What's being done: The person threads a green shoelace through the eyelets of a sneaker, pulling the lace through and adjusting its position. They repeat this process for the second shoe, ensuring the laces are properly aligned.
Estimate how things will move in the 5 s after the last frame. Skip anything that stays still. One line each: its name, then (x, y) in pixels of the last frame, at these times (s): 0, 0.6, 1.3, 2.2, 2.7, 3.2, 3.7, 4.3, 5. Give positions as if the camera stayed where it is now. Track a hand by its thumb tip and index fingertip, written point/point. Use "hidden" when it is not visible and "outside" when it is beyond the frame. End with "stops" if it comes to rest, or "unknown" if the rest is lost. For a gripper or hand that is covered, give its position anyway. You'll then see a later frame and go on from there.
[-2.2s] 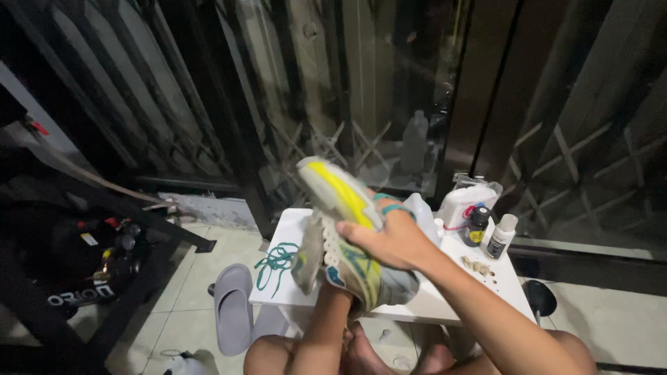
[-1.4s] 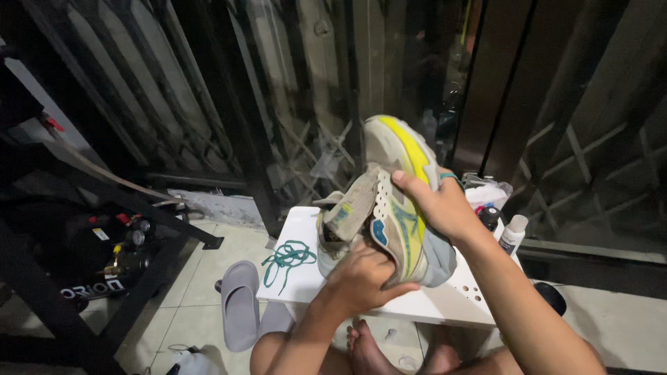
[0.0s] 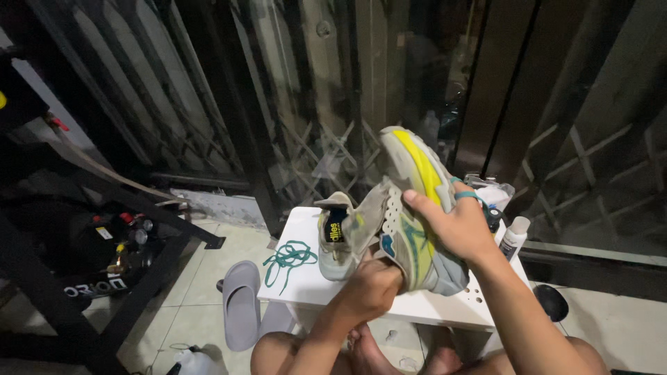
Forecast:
beige sneaker with yellow stripe: (415, 217) (402, 233) (371, 228) (494, 219) (359, 263) (364, 276) (368, 267) (366, 259) (378, 258)
green shoelace: (467, 195) (456, 208) (432, 222) (469, 291) (422, 240) (406, 261) (402, 267) (413, 260) (403, 271)
beige sneaker with black insole: (336, 237) (336, 237) hidden (336, 232) (318, 235) stops
left hand: (397, 286)/(390, 294) (418, 314)/(392, 311) (320, 282)/(329, 239) (343, 255)/(333, 237) (323, 270)/(327, 259) (337, 279)/(339, 251) (374, 251)/(382, 242) (425, 238)/(422, 245) (402, 280)/(408, 256)
right hand: (410, 200)/(417, 192) (398, 224)/(407, 208) (377, 272)/(394, 194) (506, 236)/(498, 245) (377, 241)/(372, 233) (387, 258)/(384, 270) (387, 272)/(380, 262) (388, 280)/(388, 285) (388, 276)/(387, 276)

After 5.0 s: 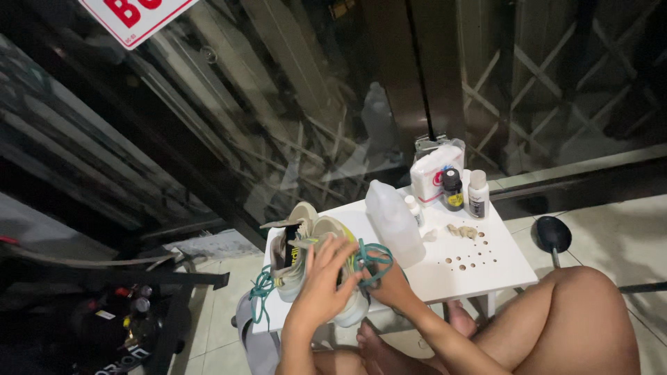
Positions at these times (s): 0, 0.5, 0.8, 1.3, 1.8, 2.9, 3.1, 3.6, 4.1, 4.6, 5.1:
beige sneaker with yellow stripe: (339, 260) (332, 265) (324, 259) (313, 261) (316, 257) (324, 243) (325, 245) (321, 250) stops
left hand: (359, 278)/(361, 251) (365, 292)/(340, 305) (351, 281)/(332, 299) (324, 299)/(314, 282) (330, 288)/(307, 271) (337, 280)/(318, 268) (338, 283)/(320, 271) (321, 286)/(324, 278) (332, 285)/(317, 275) (305, 285)/(314, 271) (319, 288)/(312, 282)
right hand: (359, 271)/(361, 271) (357, 269)/(362, 261) (360, 266)/(364, 271) (350, 268)/(350, 269) (350, 266)/(357, 275) (359, 260)/(352, 251) (356, 263)/(359, 258) (350, 257)/(352, 261) (350, 262)/(354, 266) (349, 261)/(354, 268) (354, 264)/(356, 269)

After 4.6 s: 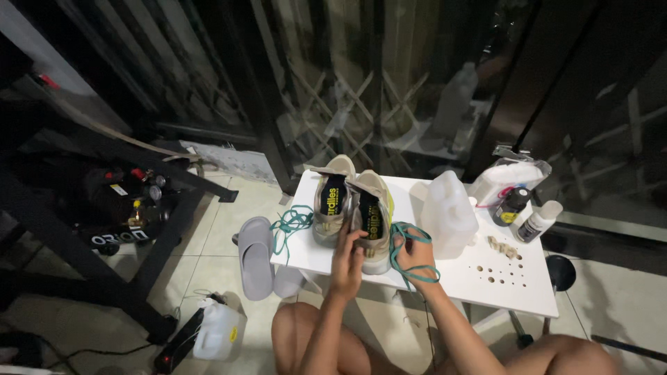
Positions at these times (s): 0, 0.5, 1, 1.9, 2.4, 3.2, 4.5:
beige sneaker with yellow stripe: (372, 221) (370, 222) (371, 220) (377, 233) (382, 243) (392, 245) (386, 236)
green shoelace: (411, 248) (410, 251) (410, 251) (402, 233) (425, 255) (423, 262) (409, 243)
left hand: (357, 250)/(367, 239) (369, 258)/(362, 249) (379, 256)/(376, 249) (367, 221)/(383, 209) (385, 268)/(393, 246) (370, 258)/(381, 241) (373, 237)/(373, 205)
right hand: (395, 240)/(395, 247) (397, 244)/(395, 248) (400, 245)/(397, 248) (395, 241)/(392, 219) (416, 255)/(407, 233) (420, 280)/(404, 247) (402, 242)/(400, 231)

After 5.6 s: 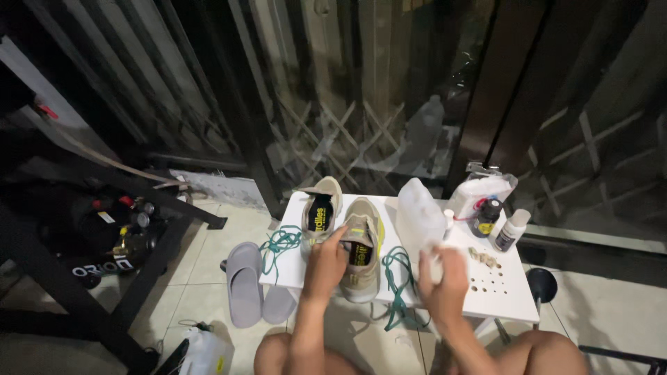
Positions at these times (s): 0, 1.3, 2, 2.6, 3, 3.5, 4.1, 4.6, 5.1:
beige sneaker with yellow stripe: (361, 250) (357, 256) (357, 256) (357, 256) (357, 256) (359, 247) (392, 248) (369, 264) (394, 251)
green shoelace: (397, 283) (367, 220) (405, 245) (395, 214) (407, 227) (397, 255) (392, 241) (377, 269) (389, 250)
left hand: (338, 252)/(348, 232) (235, 213)/(239, 208) (325, 218)/(341, 192) (264, 165)/(275, 175) (367, 220)/(369, 197) (378, 273)/(362, 273) (363, 285)/(352, 301) (369, 289)/(370, 278) (374, 292)/(368, 301)
right hand: (426, 261)/(431, 261) (479, 245)/(478, 253) (438, 257)/(437, 266) (510, 269)/(505, 277) (565, 251)/(558, 272) (419, 268)/(408, 276) (397, 259)/(377, 258) (379, 288)/(372, 270) (398, 265)/(384, 271)

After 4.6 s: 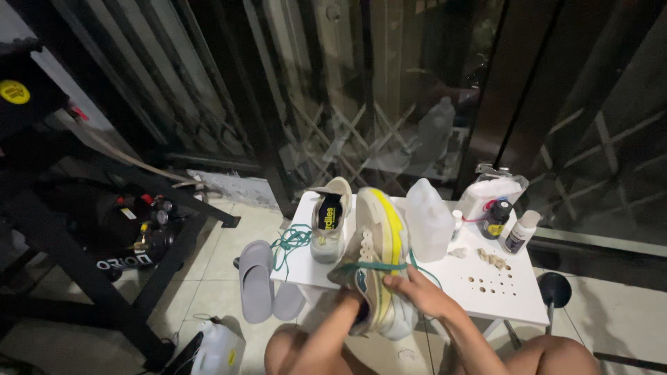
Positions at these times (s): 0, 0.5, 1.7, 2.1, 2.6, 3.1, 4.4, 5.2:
beige sneaker with yellow stripe: (377, 262) (402, 249) (425, 221) (370, 251) (365, 267) (364, 265) (367, 274) (370, 274)
green shoelace: (386, 267) (397, 248) (427, 282) (415, 269) (415, 269) (409, 272) (408, 274) (404, 275)
left hand: (378, 287)/(379, 277) (382, 289)/(376, 298) (381, 267)/(377, 234) (365, 260)/(340, 216) (346, 264)/(365, 256) (353, 249)/(351, 248) (355, 268)/(352, 257) (355, 247)/(353, 245)
right hand: (386, 285)/(380, 268) (405, 262)/(391, 269) (425, 270)/(428, 239) (436, 260)/(431, 234) (477, 283)/(445, 259) (385, 242)/(378, 237) (361, 247)/(363, 249) (364, 239)/(354, 240)

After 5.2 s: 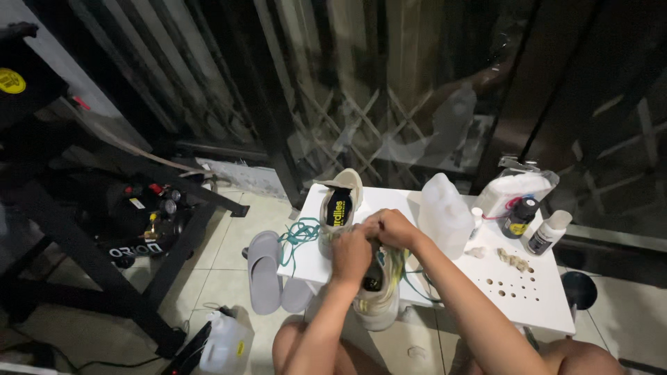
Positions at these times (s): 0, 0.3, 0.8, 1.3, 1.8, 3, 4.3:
beige sneaker with yellow stripe: (379, 275) (379, 277) (379, 277) (376, 278) (377, 277) (375, 279) (375, 262)
green shoelace: (415, 277) (413, 279) (414, 281) (415, 281) (429, 264) (430, 270) (400, 283)
right hand: (373, 237)/(363, 238) (365, 235)/(365, 237) (364, 242)/(366, 238) (373, 241)/(364, 227) (368, 253)/(372, 249) (375, 248)/(379, 254) (380, 237)/(374, 232)

